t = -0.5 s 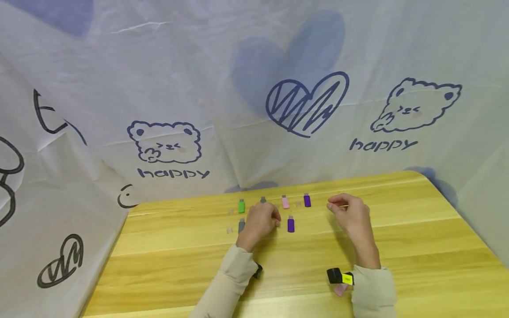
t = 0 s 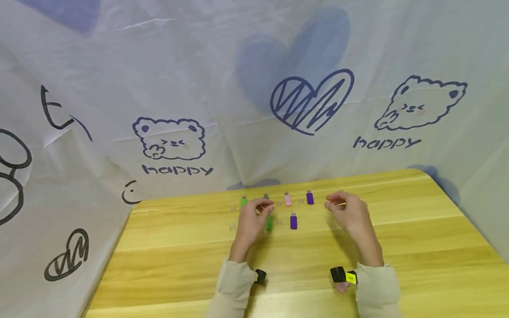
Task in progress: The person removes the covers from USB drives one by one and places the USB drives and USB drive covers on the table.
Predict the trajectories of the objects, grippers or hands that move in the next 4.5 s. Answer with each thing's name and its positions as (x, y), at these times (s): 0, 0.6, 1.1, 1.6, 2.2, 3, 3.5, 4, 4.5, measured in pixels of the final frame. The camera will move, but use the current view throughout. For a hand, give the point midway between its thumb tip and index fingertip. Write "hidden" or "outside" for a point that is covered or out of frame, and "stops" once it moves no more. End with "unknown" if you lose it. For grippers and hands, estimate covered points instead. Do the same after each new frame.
pink USB drive: (343, 287) (343, 287) (344, 285) (341, 281) (318, 225) (302, 203) (288, 209) (288, 213) (288, 216)
clear USB drive cover: hidden hidden hidden hidden hidden (295, 210) (280, 210) stops
left hand: (271, 202) (260, 200) (256, 200) (258, 201) (264, 202) (278, 205) stops
right hand: (320, 200) (320, 256) (333, 282) (328, 274) (308, 221) (295, 198) (288, 203) (282, 209) (281, 211)

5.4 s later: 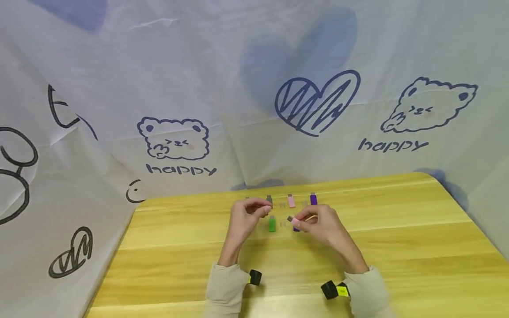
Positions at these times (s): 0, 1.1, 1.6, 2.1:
pink USB drive: (295, 223) (320, 222) stops
clear USB drive cover: (270, 207) (276, 213) (294, 220) (310, 221)
left hand: (270, 205) (274, 210) (291, 217) (306, 216)
right hand: (290, 217) (314, 214) (318, 214) (340, 204)

